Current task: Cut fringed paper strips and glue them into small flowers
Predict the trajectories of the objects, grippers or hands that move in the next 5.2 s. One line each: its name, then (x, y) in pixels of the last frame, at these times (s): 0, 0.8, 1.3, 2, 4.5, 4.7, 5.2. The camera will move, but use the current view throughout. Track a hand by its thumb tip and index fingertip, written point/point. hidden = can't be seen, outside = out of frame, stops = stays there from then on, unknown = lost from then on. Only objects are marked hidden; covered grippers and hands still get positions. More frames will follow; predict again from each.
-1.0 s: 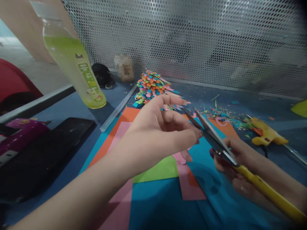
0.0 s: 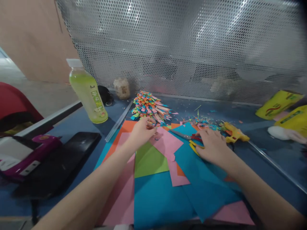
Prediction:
scissors with red and yellow handles: (193, 140) (188, 145) stops
left hand: (158, 130)/(156, 124) (157, 125)/(156, 122) (156, 123)/(154, 121) (152, 125)/(150, 119) (147, 117)/(145, 116) (147, 117)/(146, 116) (152, 119)/(151, 119)
right hand: (197, 143)/(195, 137) (162, 152)/(155, 142) (162, 146)/(155, 137) (163, 150)/(156, 141) (159, 135)/(155, 119) (161, 142)/(155, 129) (157, 153)/(153, 143)

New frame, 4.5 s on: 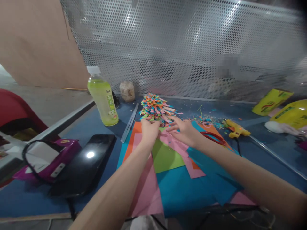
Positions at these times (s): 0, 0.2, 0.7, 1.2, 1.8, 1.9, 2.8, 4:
left hand: (158, 117)/(155, 116) (158, 117)/(156, 117) (163, 119)/(161, 119) stops
right hand: (171, 133)/(166, 118) (174, 140)/(168, 127) (172, 150)/(167, 141) (172, 153)/(166, 144) (169, 149)/(162, 146) (169, 148)/(162, 147) (170, 149)/(165, 148) (170, 151)/(165, 142)

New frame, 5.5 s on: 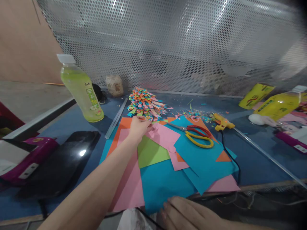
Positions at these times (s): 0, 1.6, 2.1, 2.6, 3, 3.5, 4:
yellow hot glue gun: (222, 122) hidden (219, 117) (212, 103) (198, 105) hidden hidden
left hand: (148, 114)/(147, 114) (169, 130)/(174, 128) (164, 124)/(168, 124) (162, 123)/(161, 121) (155, 121)/(154, 121) (144, 121)/(146, 120) (150, 126)/(152, 128)

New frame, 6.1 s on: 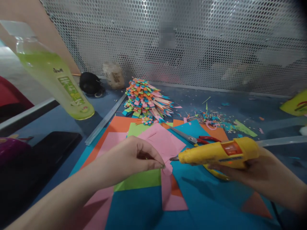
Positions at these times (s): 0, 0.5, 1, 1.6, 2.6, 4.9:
yellow hot glue gun: hidden (253, 121) outside (241, 125) (215, 160) (218, 161)
left hand: (160, 165)/(164, 168) (156, 139)/(159, 145) (212, 115)/(208, 112) (169, 115)/(165, 115) (164, 150)/(165, 145) (160, 156)/(165, 154)

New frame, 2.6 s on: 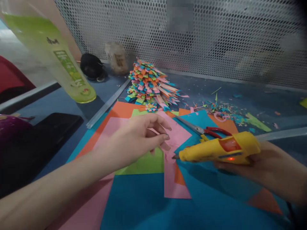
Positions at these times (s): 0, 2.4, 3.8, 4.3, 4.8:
yellow hot glue gun: (224, 149) (227, 151) (247, 132) (242, 125) (247, 129)
left hand: (168, 136)/(169, 131) (163, 142)/(168, 141) (164, 130)/(162, 125) (163, 133)/(168, 129) (167, 136)/(169, 134)
right hand: (214, 163)/(208, 159) (217, 162)/(209, 161) (250, 130)/(251, 127) (237, 131)/(239, 125) unknown

